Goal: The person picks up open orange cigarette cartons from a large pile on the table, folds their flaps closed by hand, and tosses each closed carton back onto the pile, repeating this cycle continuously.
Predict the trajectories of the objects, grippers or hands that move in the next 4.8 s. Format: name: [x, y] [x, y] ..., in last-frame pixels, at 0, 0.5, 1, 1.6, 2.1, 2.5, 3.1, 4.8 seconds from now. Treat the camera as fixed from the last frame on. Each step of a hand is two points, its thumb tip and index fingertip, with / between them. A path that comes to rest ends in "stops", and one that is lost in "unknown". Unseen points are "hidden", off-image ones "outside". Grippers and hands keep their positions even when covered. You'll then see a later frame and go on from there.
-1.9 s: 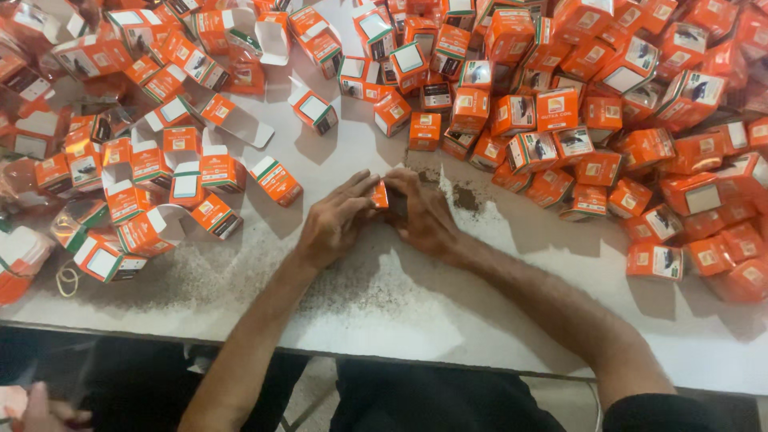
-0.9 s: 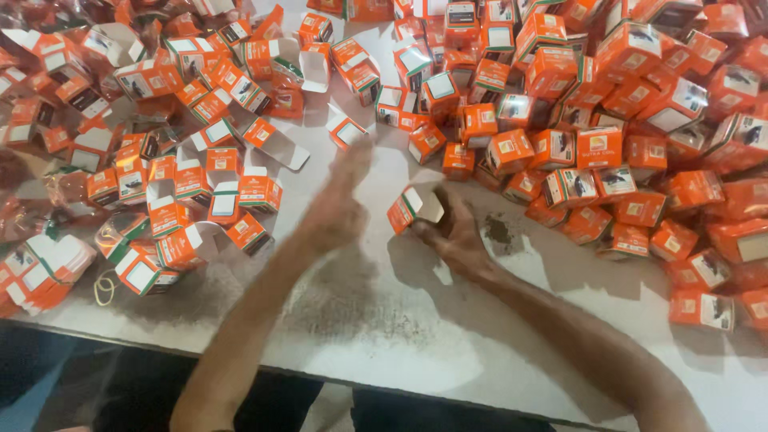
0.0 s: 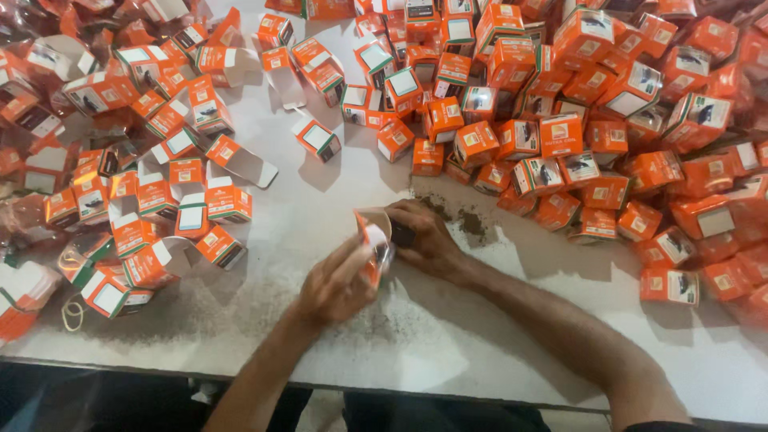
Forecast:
orange carton: [382, 226] [378, 222] [375, 221] [372, 223] [387, 222] [384, 224] [481, 83] hidden
orange carton: [317, 138] [317, 138] [317, 138] [317, 138] [317, 138] [317, 138] [317, 138] [372, 213]
small part in plastic packet: [373, 252] [372, 227] [371, 222] hidden hidden hidden hidden hidden
left hand: [367, 256]/[369, 253] [375, 233]/[372, 215] [369, 225]/[368, 213] [368, 221]/[366, 217] [376, 237]/[379, 223] [375, 236]/[371, 229] [342, 169]/[320, 131] unknown
right hand: [388, 247]/[379, 215] [386, 247]/[379, 212] [388, 245]/[386, 204] [384, 242]/[377, 221] [388, 240]/[395, 204] [392, 245]/[392, 207] [425, 160]/[491, 115] [380, 253]/[375, 204]

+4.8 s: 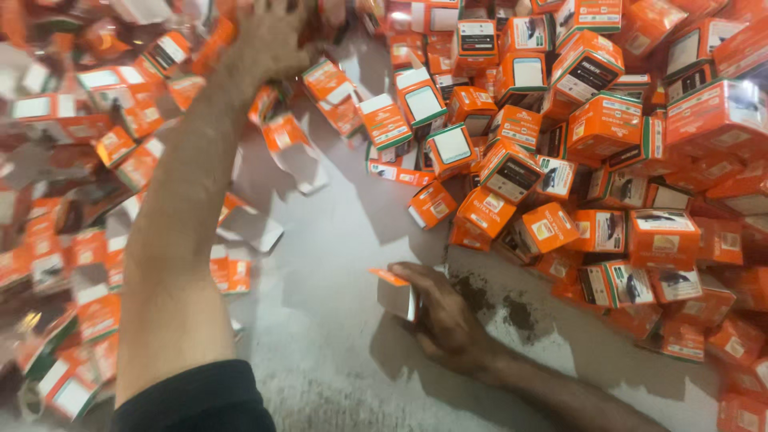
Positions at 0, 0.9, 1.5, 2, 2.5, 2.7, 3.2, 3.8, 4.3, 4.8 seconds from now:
orange carton: [397, 292] [434, 236] [414, 268] [431, 296] [420, 314] [423, 313] [421, 300] [423, 303] [430, 291] [420, 299]
small part in plastic packet: hidden hidden [388, 157] [355, 209] [407, 326] [420, 323] hidden hidden hidden hidden
right hand: [400, 319]/[399, 270] [415, 256]/[442, 211] [403, 292]/[418, 252] [420, 317]/[431, 273] [427, 327]/[424, 289] [429, 322]/[426, 282] [427, 321]/[424, 285] [431, 319]/[430, 304] [435, 306]/[453, 279] [434, 308]/[435, 283]

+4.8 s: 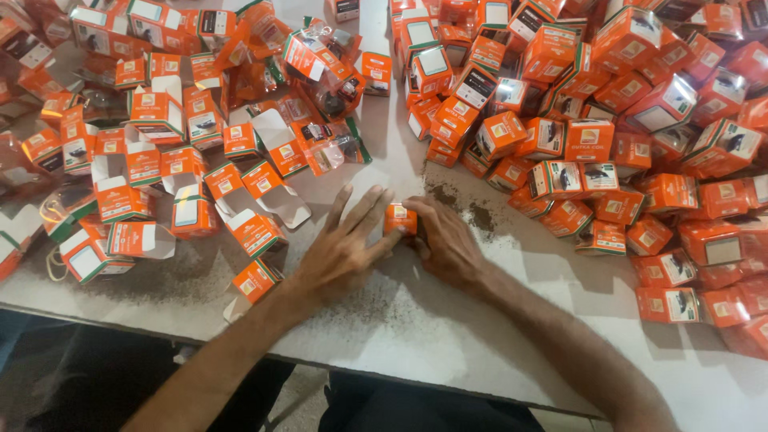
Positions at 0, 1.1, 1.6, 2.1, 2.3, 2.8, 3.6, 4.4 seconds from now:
orange carton: [401, 220] [542, 90] stops
orange carton: [264, 182] [410, 221] [405, 217] [405, 216] [402, 217] [396, 218] [407, 221] [495, 106]
orange carton: [283, 149] [283, 149] [283, 149] [283, 149] [283, 149] [283, 149] [283, 149] [374, 176]
small part in plastic packet: [337, 150] [350, 149] [401, 236] [402, 223] [395, 214] hidden hidden hidden
left hand: [384, 253]/[398, 223] [354, 167]/[355, 139] [395, 242]/[398, 214] [405, 217]/[390, 192] [403, 213]/[389, 199] [384, 215]/[391, 212] [399, 239]/[401, 222] [359, 194]/[343, 169]
right hand: [413, 235]/[414, 202] [401, 244]/[411, 209] [399, 245]/[395, 199] [409, 239]/[403, 198] [410, 242]/[411, 202] [411, 239]/[403, 210] [410, 243]/[420, 210] [383, 221]/[401, 165]

